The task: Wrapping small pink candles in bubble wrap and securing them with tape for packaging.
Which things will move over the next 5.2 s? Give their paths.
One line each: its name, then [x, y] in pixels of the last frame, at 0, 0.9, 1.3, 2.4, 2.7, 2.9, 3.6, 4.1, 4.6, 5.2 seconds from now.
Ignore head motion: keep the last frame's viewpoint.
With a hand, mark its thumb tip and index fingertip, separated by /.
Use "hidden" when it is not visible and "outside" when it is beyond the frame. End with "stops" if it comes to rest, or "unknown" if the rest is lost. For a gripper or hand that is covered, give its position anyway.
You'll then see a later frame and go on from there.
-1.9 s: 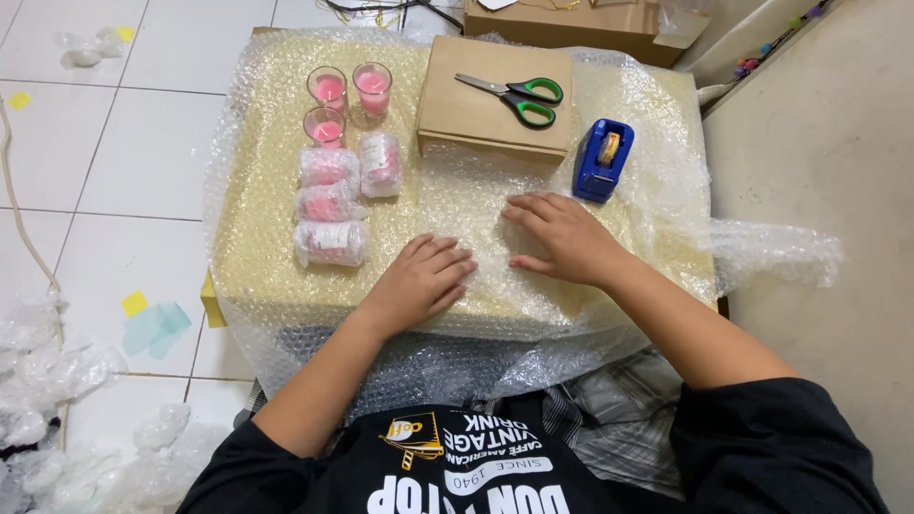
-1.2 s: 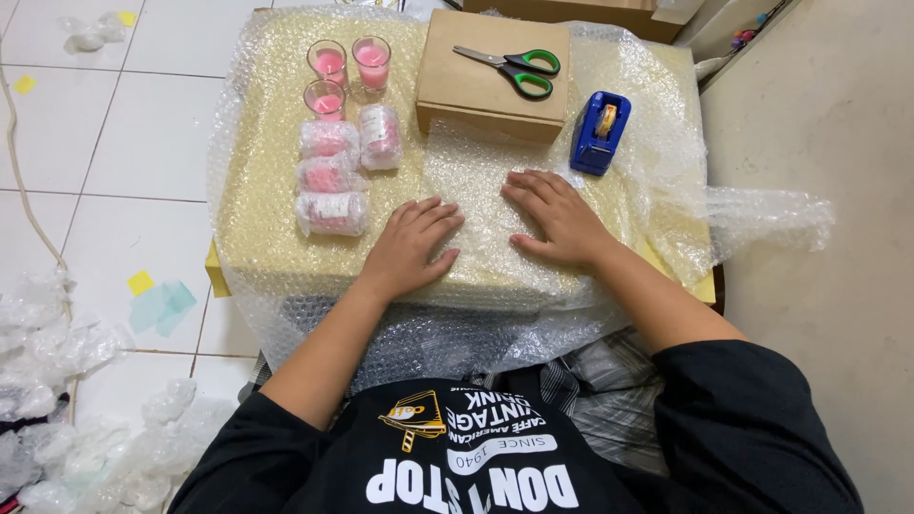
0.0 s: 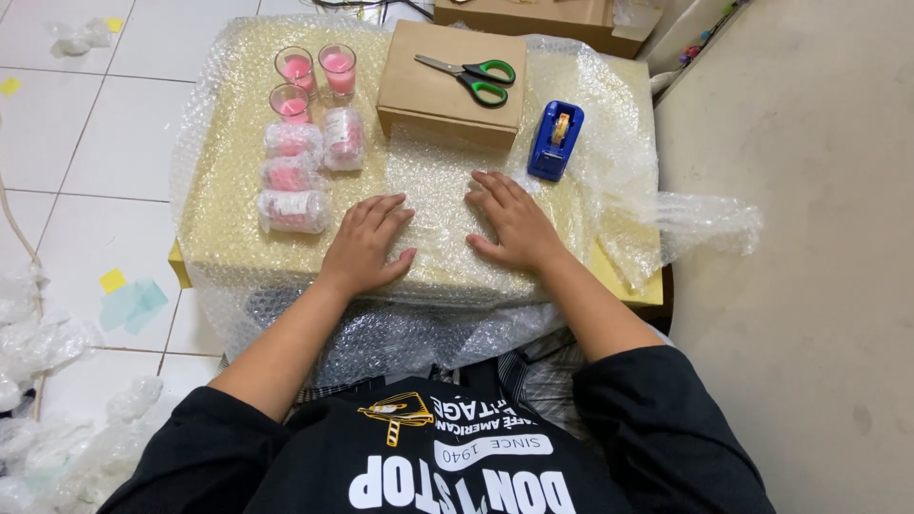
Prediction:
left hand: [413, 250]/[412, 211] [416, 250]/[415, 212] [413, 252]/[413, 216] [413, 256]/[410, 221] [413, 254]/[410, 221] [414, 255]/[410, 220] [414, 255]/[410, 220] [417, 247]/[415, 210] [417, 240]/[419, 205] [429, 216]/[430, 180]
right hand: [468, 242]/[469, 198] [471, 239]/[471, 197] [470, 243]/[472, 193] [464, 252]/[479, 210] [465, 251]/[480, 210] [465, 251]/[480, 213] [464, 255]/[480, 218] [472, 236]/[480, 202] [476, 228]/[486, 198] [488, 205]/[494, 171]

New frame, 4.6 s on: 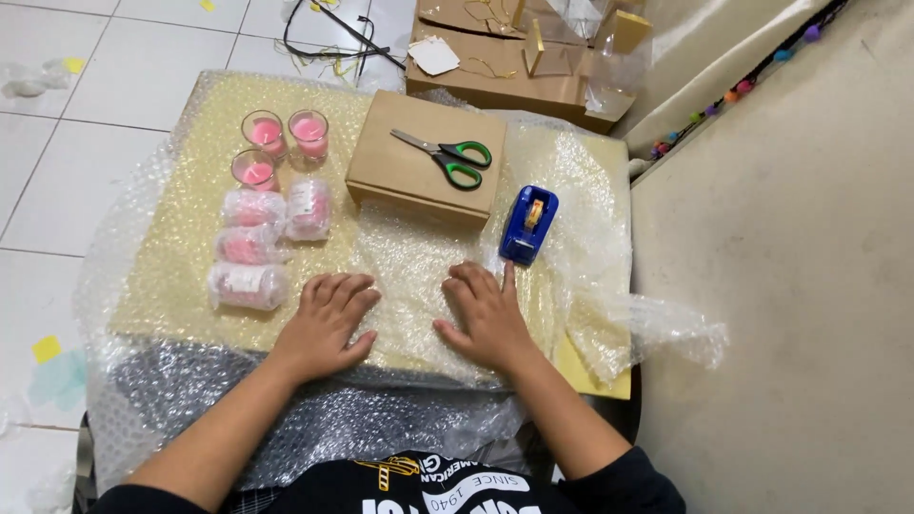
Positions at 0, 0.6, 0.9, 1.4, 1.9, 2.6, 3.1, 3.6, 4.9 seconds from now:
pink candle in glass: [256, 171] [256, 171] [256, 171] [256, 171] [256, 171] [256, 171] [282, 158] [285, 157] [413, 237]
left hand: [375, 335]/[376, 297] [387, 310]/[386, 271] [387, 305]/[383, 266] [384, 306]/[377, 268] [379, 295]/[366, 256] [261, 208]/[241, 176] [264, 182]/[242, 159] [253, 182]/[243, 159] [395, 247]/[386, 218]
right hand: [435, 324]/[445, 288] [447, 298]/[452, 259] [443, 289]/[447, 250] [479, 287]/[475, 245] [457, 308]/[452, 264] [355, 226]/[344, 196] [272, 177]/[261, 125] [268, 175]/[265, 135] [402, 250]/[402, 211]

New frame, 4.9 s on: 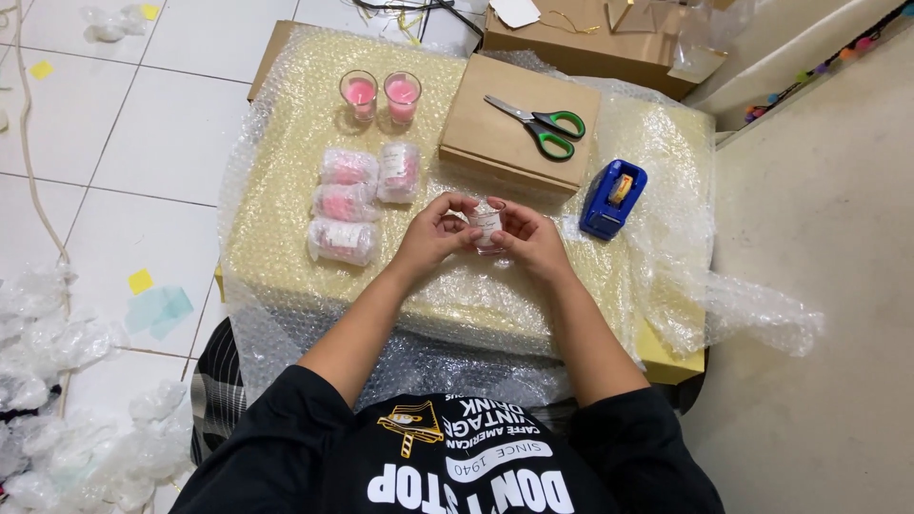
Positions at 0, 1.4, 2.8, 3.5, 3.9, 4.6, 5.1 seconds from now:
small bubble wrap sheet: [500, 250] [500, 250] [500, 250] [500, 250] [493, 238] stops
pink candle in glass: [486, 226] [486, 234] [544, 221] [541, 236] [500, 265] [489, 268] [487, 270]
left hand: [484, 234]/[475, 204] [484, 240]/[471, 213] [484, 240]/[492, 225] [466, 291]/[463, 274] [461, 297]/[454, 288] [463, 283]/[453, 281] [460, 277]/[452, 275]
right hand: [488, 238]/[491, 200] [496, 240]/[491, 209] [537, 244]/[546, 196] [534, 262]/[554, 207] [502, 289]/[504, 246] [493, 287]/[489, 250] [495, 288]/[495, 256]

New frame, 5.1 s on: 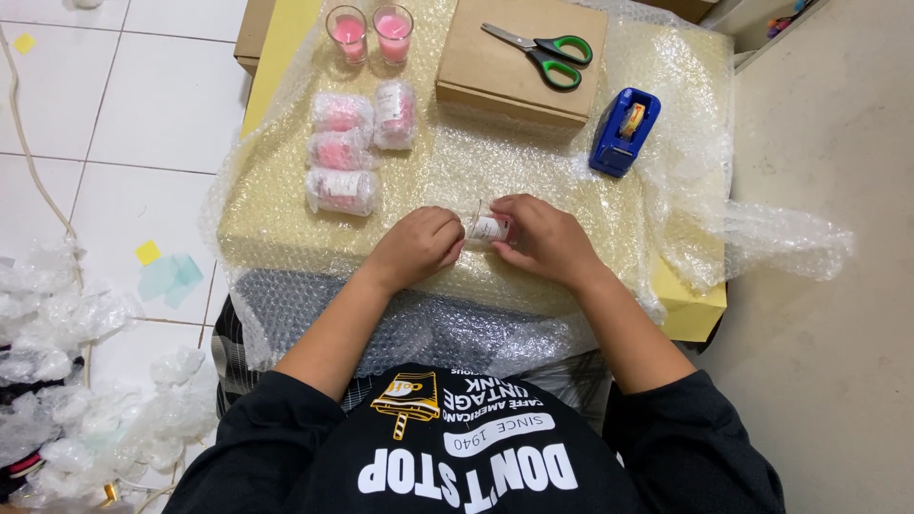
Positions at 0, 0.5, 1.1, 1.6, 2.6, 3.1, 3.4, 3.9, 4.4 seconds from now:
pink candle in glass: [490, 226] [492, 223] [495, 222] [500, 211] [496, 202] [500, 202] [494, 203] [499, 199] [503, 199]
left hand: [462, 235]/[454, 233] [460, 236]/[455, 230] [476, 235]/[479, 225] [477, 227]/[477, 213] [479, 210]/[481, 192] [485, 183]/[486, 186] [492, 157]/[489, 178] [491, 157]/[497, 168] [493, 220]/[486, 211]
right hand: [498, 244]/[497, 211] [497, 241]/[504, 214] [499, 241]/[502, 211] [505, 236]/[500, 199] [504, 222]/[502, 209] stops

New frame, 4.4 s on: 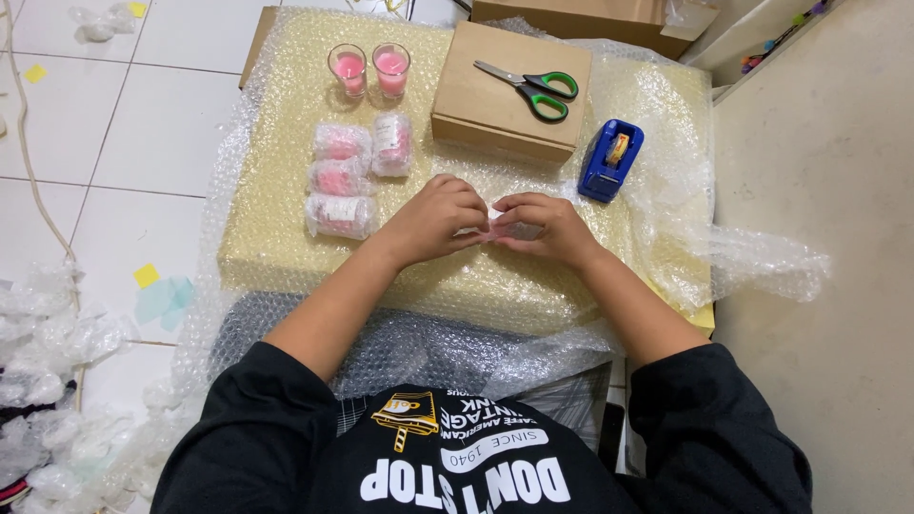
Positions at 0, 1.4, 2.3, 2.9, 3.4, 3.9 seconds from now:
pink candle in glass: [494, 220] [492, 214] [489, 217] [491, 204] [492, 195] [492, 194]
left hand: [485, 240]/[478, 231] [477, 203]/[481, 200] [469, 232]/[477, 197] [479, 217]/[479, 187] [483, 198]/[478, 181] [485, 189]/[475, 178]
right hand: [499, 239]/[496, 224] [495, 225]/[497, 201] [499, 229]/[497, 201] [502, 226]/[503, 190] [503, 212]/[504, 185] [501, 210]/[504, 182]

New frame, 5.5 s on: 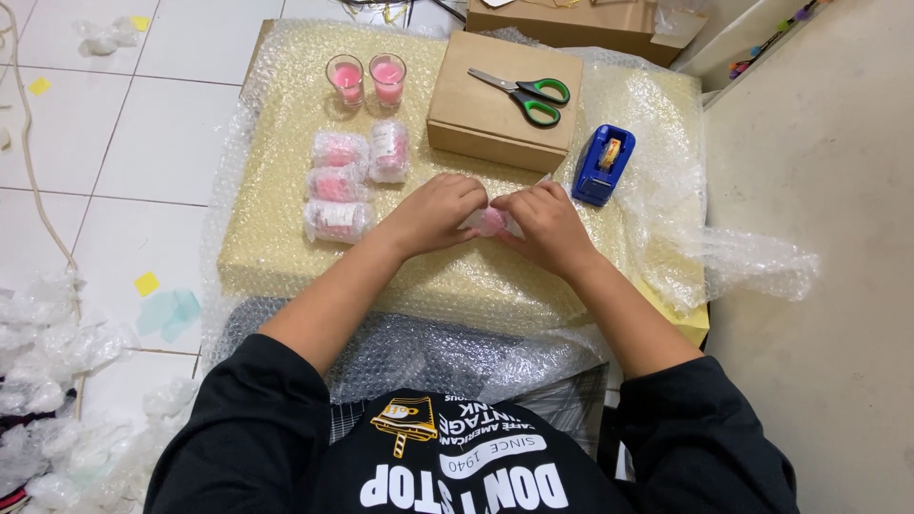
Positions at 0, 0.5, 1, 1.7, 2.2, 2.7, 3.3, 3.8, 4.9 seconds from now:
small bubble wrap sheet: [490, 218] [491, 219] [492, 217] [490, 209] [486, 211] [487, 208] [493, 202] stops
pink candle in glass: [488, 221] [490, 224] [490, 222] [490, 213] [487, 215] [487, 212] [483, 205] stops
left hand: [476, 234]/[478, 206] [485, 237]/[485, 227] [486, 232]/[489, 229] [483, 230]/[491, 225] [487, 229]/[489, 220] [482, 223]/[484, 214] [477, 223]/[487, 209] stops
right hand: [495, 231]/[496, 203] [496, 233]/[498, 227] [494, 237]/[495, 231] [496, 226]/[489, 222] [498, 263]/[496, 217] [497, 265]/[498, 218] [610, 178]/[609, 184] [615, 169]/[608, 175] [606, 185]/[601, 188]

